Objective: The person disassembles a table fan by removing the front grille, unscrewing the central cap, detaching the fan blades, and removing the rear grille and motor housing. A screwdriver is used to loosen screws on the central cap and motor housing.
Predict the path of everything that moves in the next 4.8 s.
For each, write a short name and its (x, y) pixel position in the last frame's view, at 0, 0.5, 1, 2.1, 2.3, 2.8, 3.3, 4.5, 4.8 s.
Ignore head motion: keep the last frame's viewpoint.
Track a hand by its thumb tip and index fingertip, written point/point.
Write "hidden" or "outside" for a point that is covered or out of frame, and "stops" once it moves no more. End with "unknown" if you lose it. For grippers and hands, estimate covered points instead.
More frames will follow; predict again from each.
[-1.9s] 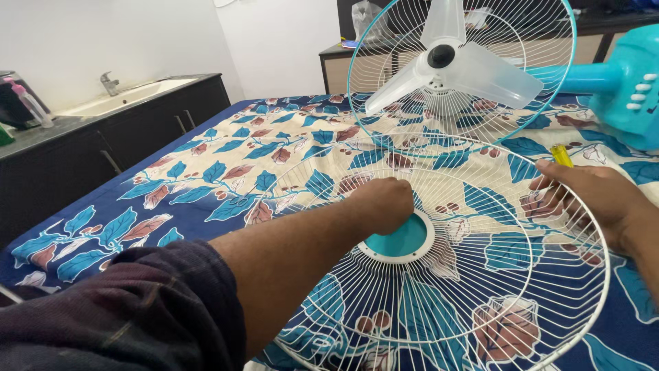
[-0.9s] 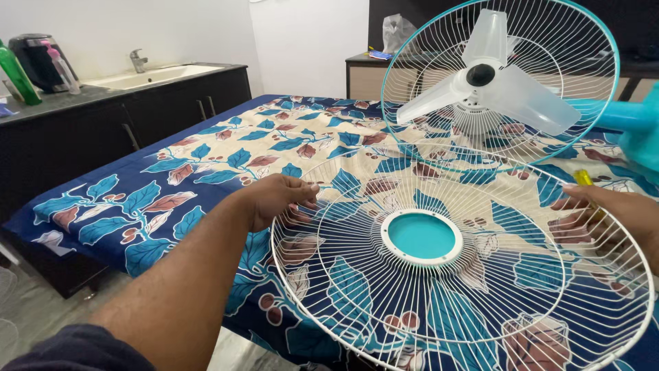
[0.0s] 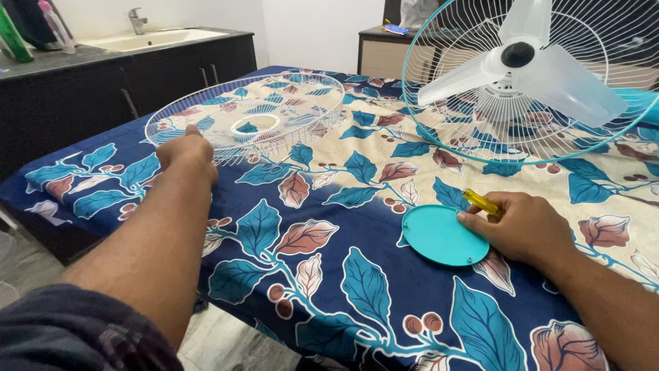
white wire front grille: (247, 118) (263, 110) stops
round teal grille cap: (444, 235) (443, 237) (440, 233) (272, 112) stops
yellow-handled screwdriver: (481, 202) (479, 207) (480, 198) (479, 205) (468, 209) (417, 180) (247, 168) (239, 170) (239, 170)
left hand: (192, 118)/(199, 133) (262, 126)/(259, 137) (400, 204)/(401, 198) (351, 148)/(347, 157) (402, 184)/(390, 183) (406, 180)/(391, 184) (241, 174)/(228, 173) (304, 155)/(301, 150) (388, 109)/(391, 122)
right hand: (460, 222)/(478, 215) (463, 215)/(479, 217) (469, 204)/(479, 209) (468, 214)/(479, 203) (475, 224)/(476, 198) (467, 209)/(486, 175) (476, 209)/(487, 203) (521, 174)/(512, 180) (567, 145)/(550, 164)

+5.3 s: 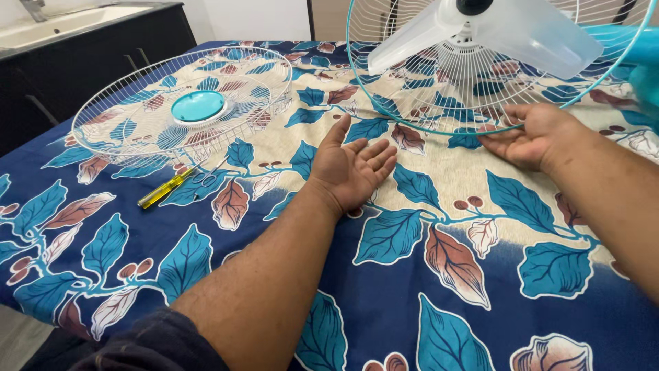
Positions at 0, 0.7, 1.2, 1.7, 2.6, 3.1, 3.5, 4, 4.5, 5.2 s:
teal table fan with rear grille: (484, 57) (512, 66) (538, 98) (547, 90) (526, 89) stops
translucent three-blade propeller: (472, 12) (472, 12) (472, 12) (472, 12) (500, 49) (502, 53) (503, 48) (502, 50) (506, 52) (514, 45)
black round blade knob: (474, 4) (474, 4) (474, 4) (474, 4) (512, 42) (513, 45) (513, 39) (511, 40) (513, 44) (523, 40)
left hand: (345, 118)/(367, 141) (331, 113)/(367, 130) (282, 114)/(358, 106) (353, 137)/(324, 134) (383, 151)/(387, 122) (389, 157)/(389, 125) (456, 218)/(405, 157) (375, 167)/(375, 111) (480, 233)/(408, 177) (413, 115)/(366, 29)
right hand: (508, 109)/(489, 121) (592, 144)/(566, 139) (592, 202)/(571, 184) (655, 116)/outside (495, 49)/(527, 32) (496, 60)/(533, 40) (493, 39)/(544, 57) (488, 44)/(546, 61) (499, 42)/(543, 61) (528, 54)/outside

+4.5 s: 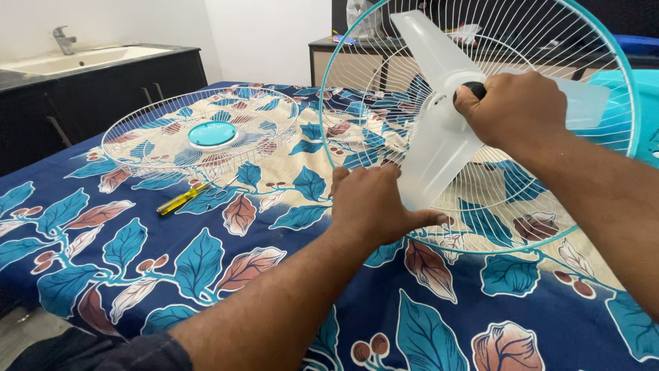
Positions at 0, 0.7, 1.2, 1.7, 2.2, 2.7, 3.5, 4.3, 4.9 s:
black round blade knob: (471, 96) (475, 94) (471, 100) (463, 96) (462, 93) (462, 93) (462, 93) (465, 92) (445, 147)
left hand: (446, 227)/(394, 188) (398, 141)/(366, 81) (396, 134)/(348, 94) (449, 165)/(442, 168) (458, 176)/(454, 183) (459, 179)/(452, 185) (459, 179)/(452, 185) (459, 180)/(452, 185) (406, 140)/(406, 150)
right hand: (459, 94)/(492, 109) (477, 103)/(485, 62) (489, 83)/(502, 108) (464, 110)/(492, 102) (450, 126)/(489, 82) (455, 130)/(483, 118) (459, 124)/(495, 121) (461, 120)/(482, 63) (428, 167)/(447, 134)

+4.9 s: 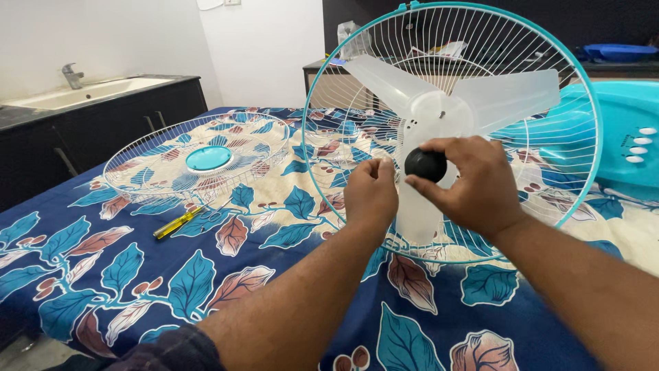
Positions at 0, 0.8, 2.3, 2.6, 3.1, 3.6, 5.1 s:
translucent three-blade propeller: (439, 117) (443, 122) (438, 118) (438, 118) (436, 118) (438, 120) (417, 119)
black round blade knob: (425, 165) (259, 199) (251, 209) stops
left hand: (391, 160)/(393, 168) (269, 202)/(265, 195) (422, 199)/(405, 166) (419, 197)/(405, 170) (429, 201)/(420, 185) (347, 166)/(303, 144) (318, 169)/(305, 171)
right hand: (411, 185)/(426, 152) (427, 207)/(471, 172) (427, 159)/(446, 106) (429, 164)/(449, 116) (423, 164)/(462, 104) (444, 114)/(431, 130) (447, 137)/(433, 122)

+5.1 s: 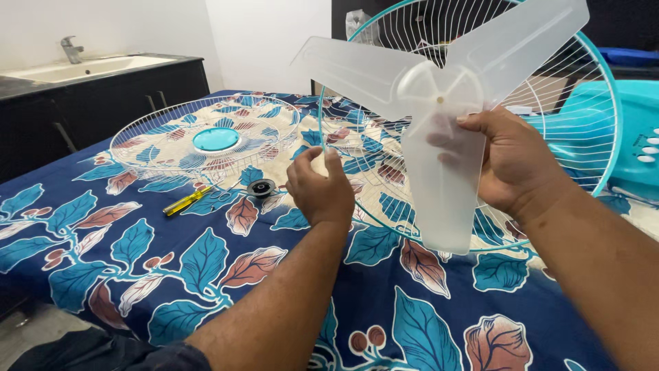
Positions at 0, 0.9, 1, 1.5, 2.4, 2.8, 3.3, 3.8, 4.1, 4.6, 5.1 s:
teal table fan with rear grille: (465, 132) (465, 132) (465, 132) (465, 132) (465, 132) (465, 132) (465, 132) (455, 128) stops
translucent three-blade propeller: (440, 98) (183, 114) (104, 125) (41, 174) (80, 184) (70, 188) (76, 191) stops
left hand: (330, 148)/(315, 150) (205, 206)/(200, 191) (147, 204)/(131, 193) (67, 193)/(17, 211) (142, 200)/(115, 212) (161, 203)/(126, 199) (307, 169)/(278, 154) (354, 184)/(331, 157) (353, 191)/(329, 156) (351, 194)/(330, 156) (350, 197)/(332, 155)
right hand: (467, 119)/(452, 103) (222, 183)/(213, 177) (201, 228)/(210, 198) (256, 231)/(269, 195) (254, 230)/(269, 205) (257, 219)/(268, 200) (345, 183)/(352, 175) (447, 149)/(482, 122) (424, 137)/(462, 121) (432, 134)/(457, 119) (443, 144)/(443, 114)

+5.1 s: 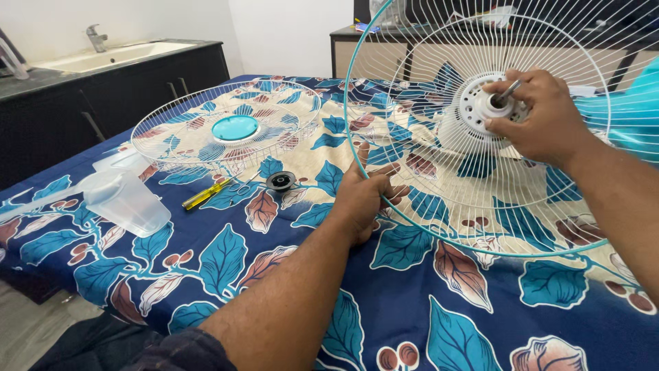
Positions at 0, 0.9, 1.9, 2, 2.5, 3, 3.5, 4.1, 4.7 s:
left hand: (385, 192)/(363, 145) (389, 187)/(376, 150) stops
right hand: (490, 130)/(491, 97) (507, 125)/(521, 110) (486, 125)/(508, 99) (493, 124)/(527, 97) (477, 122)/(528, 96) (485, 128)/(490, 98) (487, 126)/(531, 97) (487, 128)/(515, 102) (490, 122)/(523, 105)

